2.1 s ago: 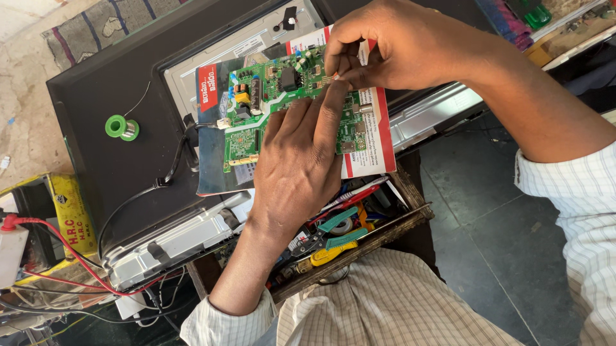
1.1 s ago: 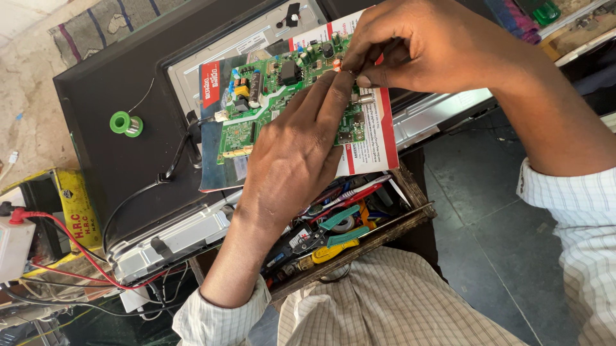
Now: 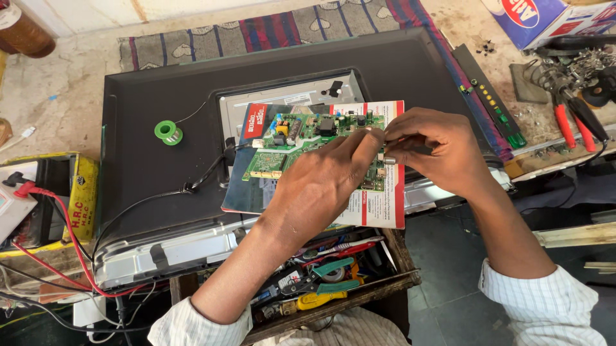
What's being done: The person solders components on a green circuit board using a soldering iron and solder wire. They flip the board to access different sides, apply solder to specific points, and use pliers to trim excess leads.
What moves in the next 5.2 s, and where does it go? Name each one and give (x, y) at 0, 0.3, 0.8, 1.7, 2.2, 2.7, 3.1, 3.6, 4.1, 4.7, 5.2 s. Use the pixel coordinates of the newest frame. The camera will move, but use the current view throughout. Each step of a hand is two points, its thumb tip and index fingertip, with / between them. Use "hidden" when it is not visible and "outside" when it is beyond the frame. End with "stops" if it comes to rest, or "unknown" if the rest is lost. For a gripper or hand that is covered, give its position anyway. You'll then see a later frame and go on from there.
green circuit board: (316, 146) (315, 145) (321, 127) (302, 72) (296, 74) (300, 70) (293, 73) (299, 71) (306, 73) (303, 75) (298, 74)
black-handled soldering iron: (572, 101) (572, 101) (572, 101) (572, 101) outside outside outside outside outside outside (601, 139)
small orange capacitor: hidden hidden (358, 103) hidden hidden (330, 39) (324, 40) (330, 38) (335, 42) (333, 45) (328, 44)
left hand: (351, 163)/(372, 126) (349, 159)/(376, 123) (328, 134)/(345, 86) (308, 64)/(305, 16) (302, 63)/(296, 15) (304, 60)/(300, 12) (301, 60)/(296, 12) (305, 61)/(300, 13) (311, 67)/(308, 18) (308, 66)/(305, 20) (302, 65)/(300, 19)
right hand: (390, 156)/(387, 136) (387, 154)/(384, 133) (453, 113)/(458, 91) (597, 128)/(576, 126) outside outside outside outside outside outside outside/(612, 176)

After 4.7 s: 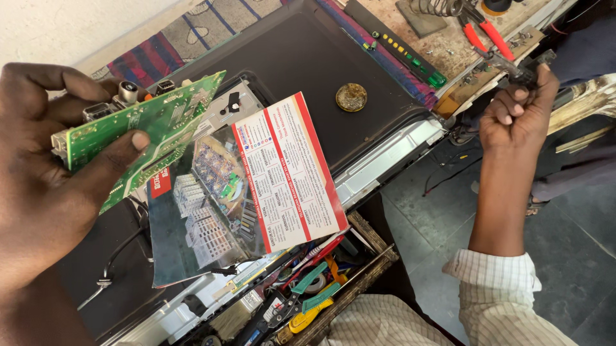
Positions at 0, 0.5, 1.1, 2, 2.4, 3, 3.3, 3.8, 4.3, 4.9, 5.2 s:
green circuit board: (141, 137) (136, 138) (134, 144) (109, 141) (75, 163) (74, 161) (74, 161) (70, 161) stops
black-handled soldering iron: (515, 72) (454, 87) (401, 98) (418, 90) (219, 130) (157, 127) (157, 130) (156, 132) (156, 133) (154, 132) (147, 136)
left hand: (135, 131)/(88, 89) (127, 132)/(82, 92) (127, 138)/(87, 97) (104, 147)/(52, 105) (74, 147)/(35, 108) (76, 148)/(38, 107) (78, 146)/(36, 106) (75, 145)/(32, 107) stops
right hand: (549, 66)/(534, 86) (516, 74)/(501, 92) (455, 84)/(462, 87) (488, 82)/(477, 77) (341, 91)/(335, 76) (289, 83)/(285, 73) (287, 85)/(279, 71) stops

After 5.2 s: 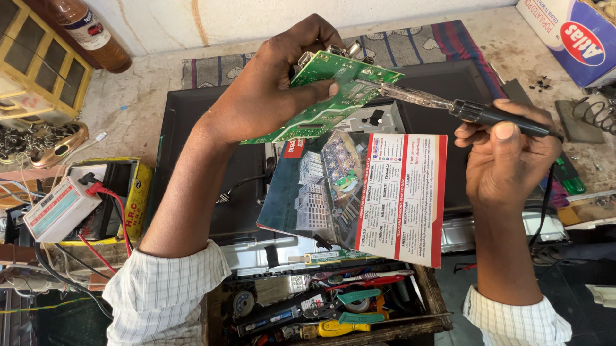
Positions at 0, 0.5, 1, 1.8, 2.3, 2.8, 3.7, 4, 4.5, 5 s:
green circuit board: (327, 96) (327, 97) (326, 95) (327, 96) (328, 94) (328, 93) (326, 94) (326, 93) (344, 144) (353, 185)
black-handled soldering iron: (458, 109) (456, 111) (455, 109) (456, 108) (459, 105) (458, 111) (456, 113) (458, 113) (516, 186) (578, 215)
left hand: (337, 89)/(341, 56) (338, 90)/(338, 61) (335, 88)/(334, 62) (338, 89)/(336, 59) (336, 88)/(337, 58) (339, 86)/(337, 62) (335, 85)/(336, 71) (334, 85)/(335, 56) (345, 153)/(370, 122) (362, 216)/(395, 194)
right hand: (503, 126)/(493, 111) (499, 123)/(489, 109) (499, 123)/(491, 110) (503, 123)/(491, 110) (505, 125)/(494, 111) (504, 133)/(509, 112) (501, 136)/(496, 113) (501, 137)/(498, 112) (558, 200)/(547, 183) outside/(606, 223)

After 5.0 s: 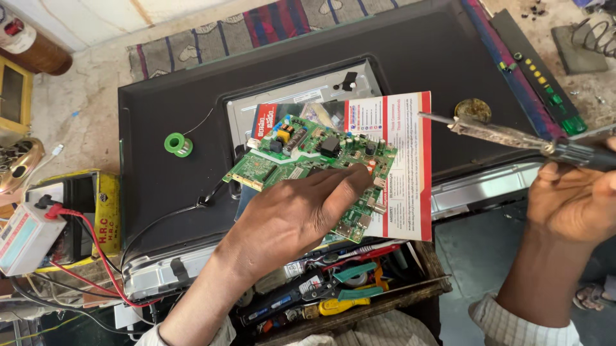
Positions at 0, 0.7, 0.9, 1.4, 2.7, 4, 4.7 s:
green circuit board: (313, 171) (307, 179) (308, 180) (307, 180) (296, 178) (297, 179) (302, 187)
black-handled soldering iron: (553, 150) (545, 131) (521, 132) (380, 107) (332, 125) (341, 127) (369, 98)
small orange capacitor: (370, 169) (364, 177) (363, 179) (364, 178) (351, 188) (355, 184) (366, 174)
left hand: (330, 200)/(357, 173) (325, 209)/(348, 182) (326, 209)/(350, 184) (331, 211)/(354, 187) (334, 220)/(340, 206) (330, 219)/(334, 209) (324, 264)/(348, 209)
right hand: (595, 169)/(581, 153) (597, 172)/(586, 148) (573, 170)/(578, 147) (376, 189)/(390, 119) (362, 194)/(332, 139) (364, 188)/(347, 132) (376, 179)/(391, 113)

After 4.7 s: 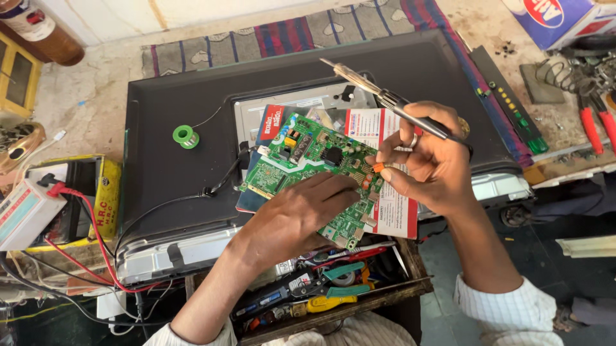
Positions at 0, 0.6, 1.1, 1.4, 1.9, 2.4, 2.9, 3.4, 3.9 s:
green circuit board: (318, 175) (321, 178) (323, 174) (323, 175) (321, 172) (335, 164) (333, 163) (328, 163) (328, 169)
black-handled soldering iron: (388, 99) (386, 106) (383, 109) (382, 109) (386, 107) (501, 75) (489, 73) (504, 68) (486, 66)
small orange capacitor: (378, 167) (374, 170) (375, 171) (373, 171) (377, 170) (473, 118) (468, 117) (472, 111) (462, 118)
left hand: (331, 248)/(360, 197) (352, 178)/(363, 162) (356, 186)/(365, 168) (357, 184)/(364, 169) (352, 179)/(364, 162) (341, 177)/(345, 163) (339, 183)/(346, 169) (354, 264)/(360, 197) (338, 228)/(357, 209)
right hand: (385, 173)/(407, 113) (383, 176)/(409, 121) (382, 178)/(406, 127) (381, 179)/(404, 125) (389, 176)/(415, 123) (484, 119)/(496, 80) (478, 120)/(485, 79) (479, 113)/(492, 71) (471, 120)/(487, 71)

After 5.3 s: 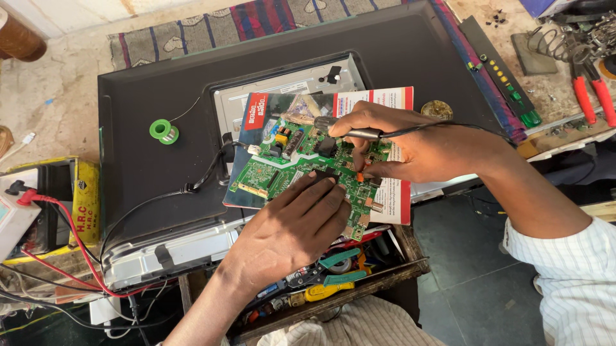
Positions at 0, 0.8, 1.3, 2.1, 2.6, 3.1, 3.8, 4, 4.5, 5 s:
green circuit board: (313, 175) (313, 175) (313, 175) (313, 175) (313, 175) (313, 167) (315, 164) (315, 163) (317, 164) (320, 163)
black-handled soldering iron: (327, 125) (327, 128) (329, 128) (328, 113) (330, 113) (332, 115) (334, 110) (335, 106) stops
left hand: (330, 225)/(341, 206) (335, 222)/(347, 203) (349, 212)/(356, 195) (342, 214)/(351, 201) (344, 207)/(349, 198) (346, 218)/(351, 199) (352, 206)/(352, 199) (349, 207)/(354, 200) (345, 221)/(369, 186) (343, 205)/(392, 162)
right hand: (365, 176)/(328, 134) (371, 177)/(327, 142) (366, 173)/(325, 139) (369, 167)/(330, 121) (371, 165)/(331, 122) (369, 165)/(332, 121) (374, 164)/(336, 117) (374, 163)/(337, 113) (377, 163)/(346, 109) (377, 161)/(343, 109)

